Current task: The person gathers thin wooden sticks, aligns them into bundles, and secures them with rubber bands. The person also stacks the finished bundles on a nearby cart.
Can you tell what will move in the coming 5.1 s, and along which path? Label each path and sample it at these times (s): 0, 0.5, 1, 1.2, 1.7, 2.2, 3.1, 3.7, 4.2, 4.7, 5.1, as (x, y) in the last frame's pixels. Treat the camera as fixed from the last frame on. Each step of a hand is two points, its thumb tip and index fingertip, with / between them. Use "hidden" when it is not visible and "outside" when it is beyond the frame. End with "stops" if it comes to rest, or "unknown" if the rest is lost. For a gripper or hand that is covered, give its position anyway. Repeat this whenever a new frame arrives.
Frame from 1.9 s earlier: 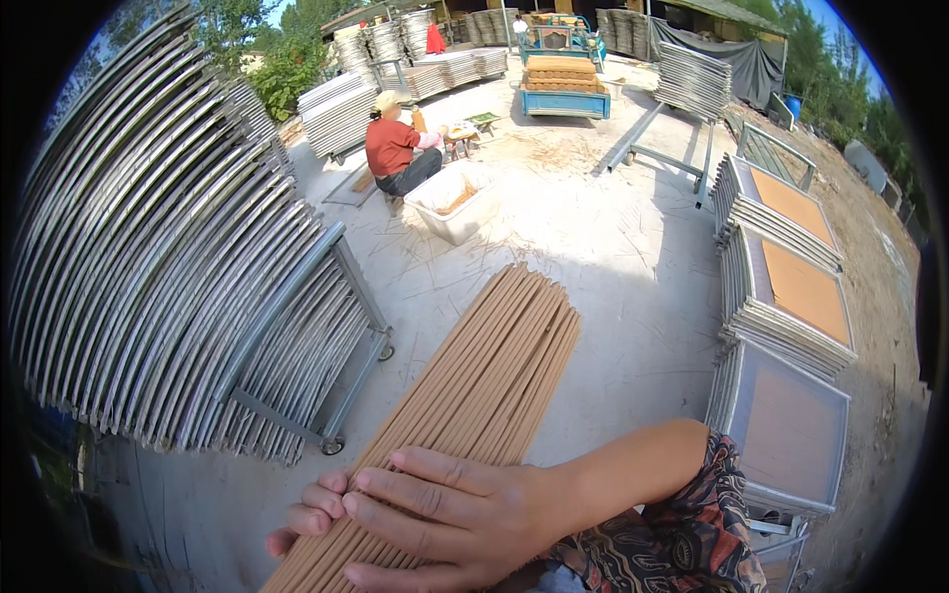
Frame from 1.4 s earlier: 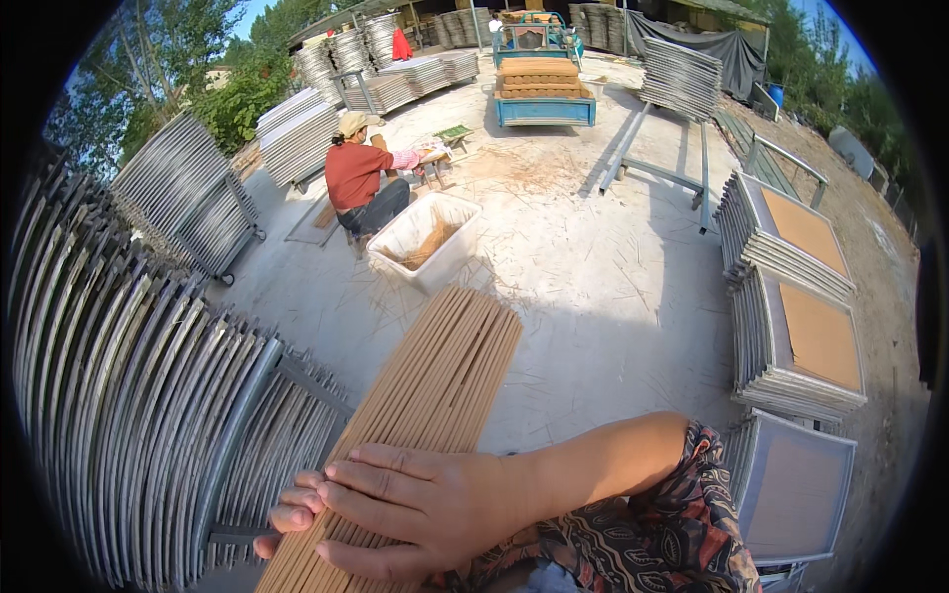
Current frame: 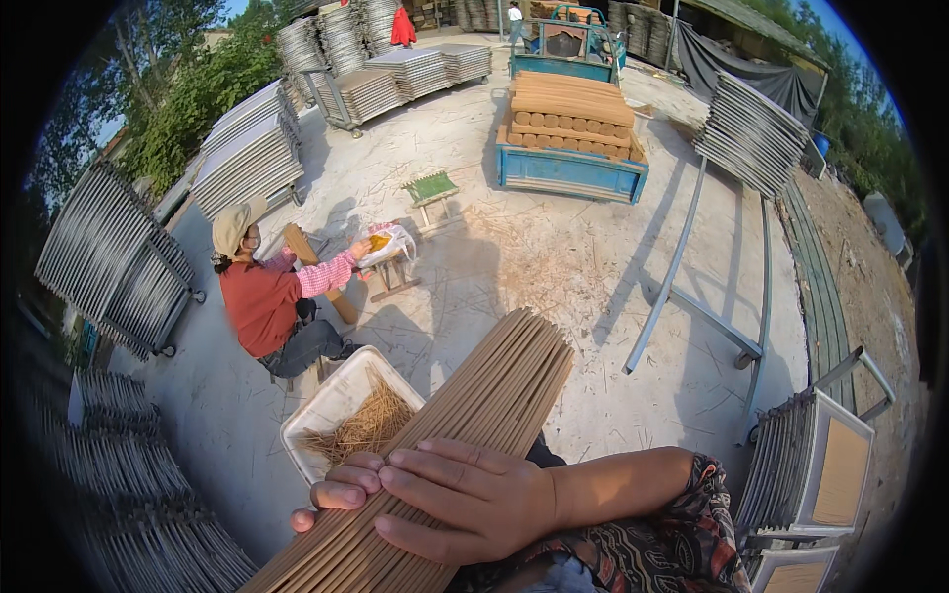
bundle of thin wooden sticks: (437, 452) (457, 176) (443, 101) (457, 88) (471, 60) (501, 72) (514, 126) (506, 121) (494, 149) (471, 155) (468, 154)
left hand: (328, 541)/(303, 512) (375, 210)/(386, 177) (390, 114)/(403, 100) (409, 96)/(422, 85) (442, 59)/(455, 56) (499, 57)/(504, 62) (528, 99)/(539, 111) (510, 105)/(527, 120) (476, 146)/(492, 153) (460, 141)/(487, 162) (455, 146)/(485, 148)
right hand: (425, 529)/(387, 520) (445, 197)/(429, 170) (434, 106)/(425, 94) (448, 90)/(442, 80) (471, 59)/(469, 50) (498, 64)/(504, 60) (504, 121)/(512, 125) (499, 118)/(504, 123) (479, 148)/(487, 160) (459, 147)/(478, 162) (463, 150)/(476, 160)

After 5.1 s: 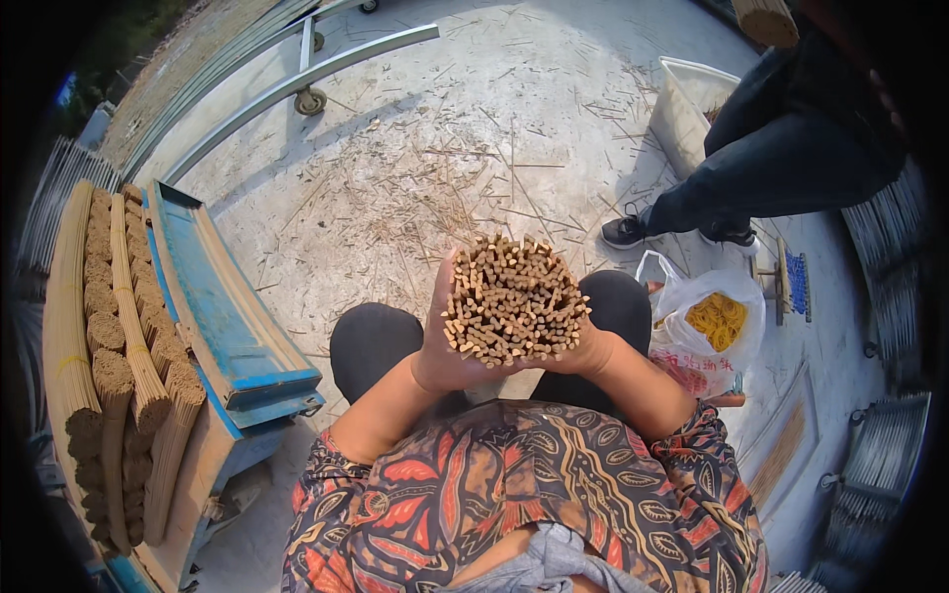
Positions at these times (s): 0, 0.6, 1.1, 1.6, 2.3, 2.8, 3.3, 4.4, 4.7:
bundle of thin wooden sticks: (513, 301) (508, 308) (503, 299) (491, 293) (477, 282) (462, 263) (462, 249) (585, 158) (614, 99)
left hand: (527, 371)/(466, 251) (526, 388)/(462, 246) (522, 364)/(440, 216) (518, 356)/(414, 203) (504, 353)/(406, 197) (485, 316)/(457, 239) (491, 290)/(454, 220) (579, 94)/(543, 42) (656, 158)/(636, 61)
right hand: (497, 372)/(508, 257) (501, 360)/(521, 246) (499, 363)/(522, 217) (494, 354)/(511, 201) (481, 346)/(503, 207) (470, 322)/(484, 199) (459, 303)/(474, 184) (599, 178)/(636, 60) (549, 143)/(616, 69)

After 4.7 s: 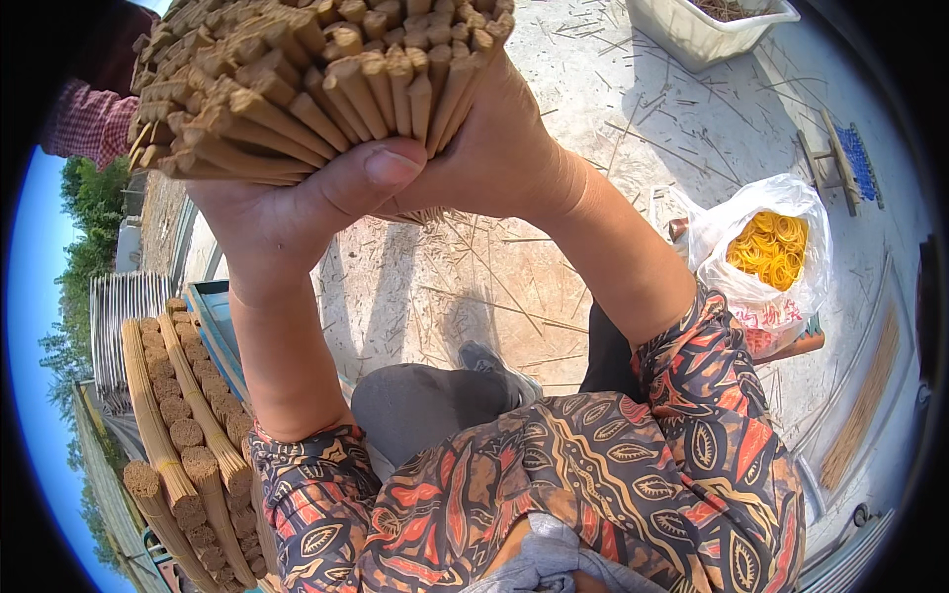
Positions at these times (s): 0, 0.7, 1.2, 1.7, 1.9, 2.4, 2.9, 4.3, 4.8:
bundle of thin wooden sticks: (348, 104) (428, 209) (446, 209) (396, 127) (415, 161) (467, 199) (433, 153) (359, 162) (436, 253)
left hand: (414, 160)/(325, 37) (430, 119)/(406, 73) (428, 157)/(408, 124) (367, 126)/(322, 70) (396, 81)/(374, 25) (429, 131)/(420, 113) (402, 135)/(366, 93) (341, 172)/(274, 127) (372, 196)/(360, 170)
right hand: (353, 189)/(345, 53) (400, 178)/(391, 94) (417, 202)/(397, 117) (387, 157)/(366, 37) (368, 168)/(351, 60) (427, 183)/(409, 105) (420, 182)/(387, 70) (357, 206)/(344, 77) (387, 246)/(382, 171)

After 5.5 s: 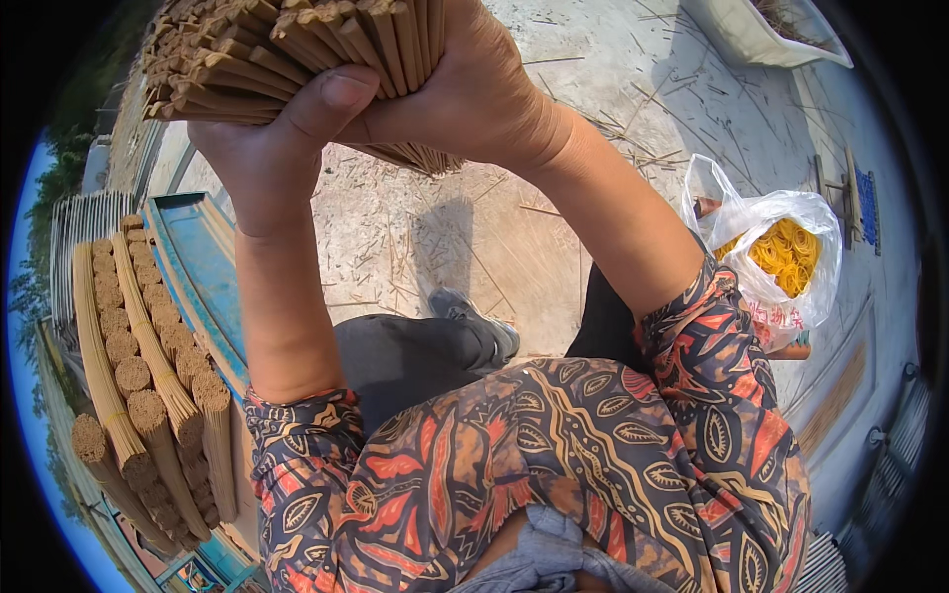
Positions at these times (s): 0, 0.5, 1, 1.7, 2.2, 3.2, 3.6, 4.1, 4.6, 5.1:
bundle of thin wooden sticks: (341, 74) (477, 171) (378, 68) (424, 155) (327, 112) (453, 199) (439, 222) (476, 258) (488, 288) (478, 362)
left hand: (328, 82)/(262, 14) (413, 90)/(398, 62) (390, 92)/(332, 33) (358, 75)/(350, 51) (320, 122)/(275, 82) (487, 294)/(464, 195) (468, 339)/(440, 173) (509, 346)/(454, 192) (518, 346)/(477, 237) (523, 399)/(434, 283)
right hand: (316, 132)/outside (421, 151)/(422, 64) (381, 119)/outside (369, 137)/(380, 47) (326, 167)/(287, 36) (470, 300)/(445, 134) (464, 328)/(430, 139) (489, 334)/(462, 182) (494, 363)/(478, 232) (489, 389)/(465, 271)

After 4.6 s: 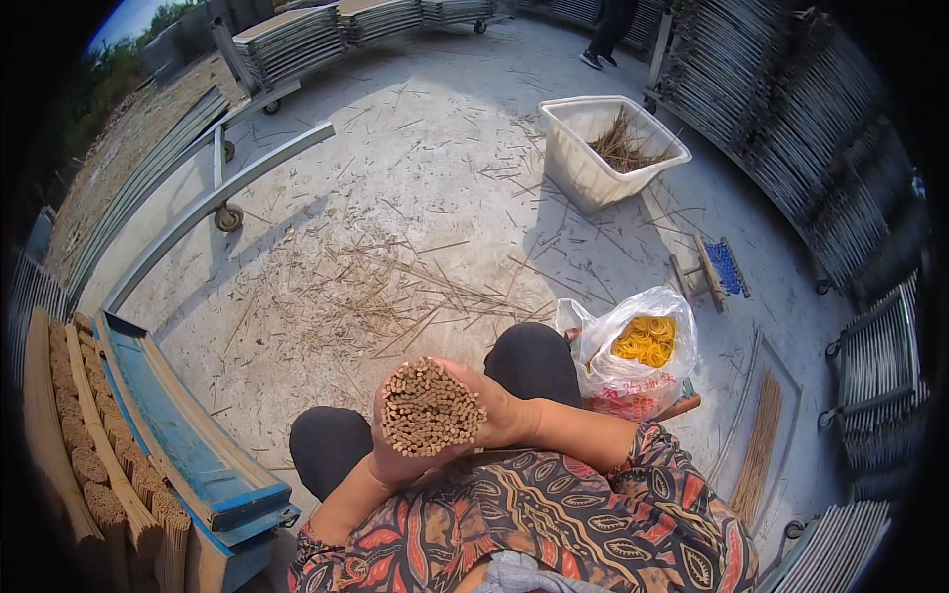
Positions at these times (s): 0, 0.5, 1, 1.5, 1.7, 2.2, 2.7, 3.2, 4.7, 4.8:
bundle of thin wooden sticks: (432, 409) (439, 443) (419, 461) (412, 476) (424, 466) (424, 459) (425, 459) (425, 459) (437, 475) (433, 475)
yellow rubber band: hidden hidden hidden hidden hidden hidden hidden (666, 343) (403, 383) (415, 382)
left hand: (457, 454)/(415, 381) (473, 472)/(409, 389) (445, 482)/(386, 404) (329, 448)/(382, 430) (356, 458)/(362, 424) (376, 450)/(389, 418) (370, 428)/(396, 406) (363, 418)/(412, 417) (440, 491)/(426, 411) (442, 487)/(425, 416)
right hand: (445, 457)/(428, 363) (447, 471)/(428, 378) (437, 496)/(412, 396) (548, 346)/(545, 311) (651, 306)/(651, 302) (636, 356)/(636, 352) (662, 341)/(665, 339) (665, 337)/(669, 336) (406, 366)/(399, 359) (433, 362)/(425, 359)

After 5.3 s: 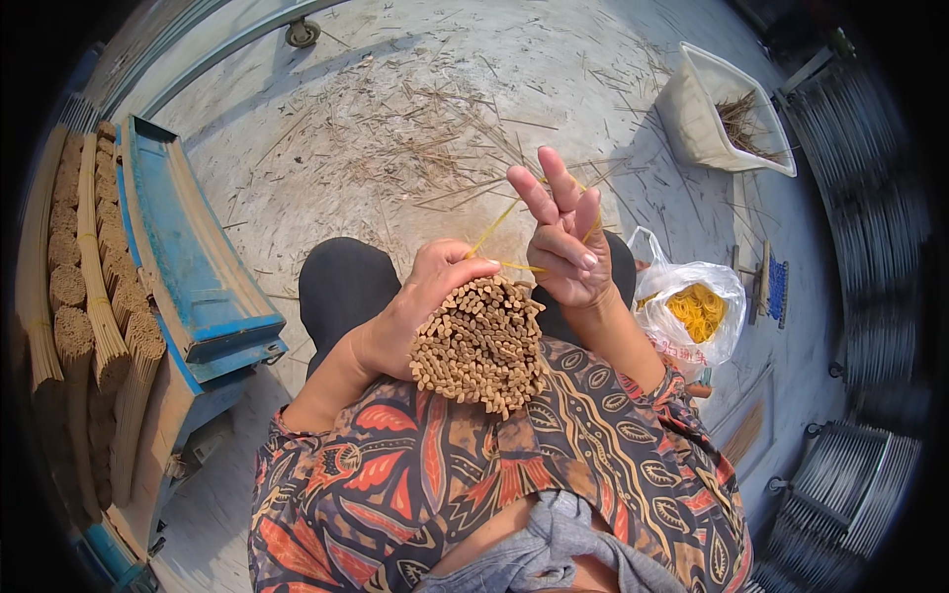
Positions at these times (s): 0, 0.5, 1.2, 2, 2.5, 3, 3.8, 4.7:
bundle of thin wooden sticks: (479, 344) (495, 332) (530, 242) (515, 233) (510, 224) (518, 228) (520, 252) (487, 250)
yellow rubber band: (512, 230) (593, 308) (493, 263) (486, 273) (491, 281) hidden hidden (538, 275)
left hand: (477, 357)/(491, 269) (491, 345)/(502, 253) (527, 282)/(466, 178) (457, 225)/(474, 185) (507, 297)/(511, 238) (498, 303)/(509, 237) (541, 315)/(458, 162) (463, 300)/(449, 152)
right hand: (606, 193)/(539, 151) (533, 392)/(519, 295) (514, 320)/(484, 304) (511, 306)/(544, 182) (500, 304)/(527, 204) (505, 295)/(518, 216) (547, 347)/(552, 129) (701, 303)/(703, 303)

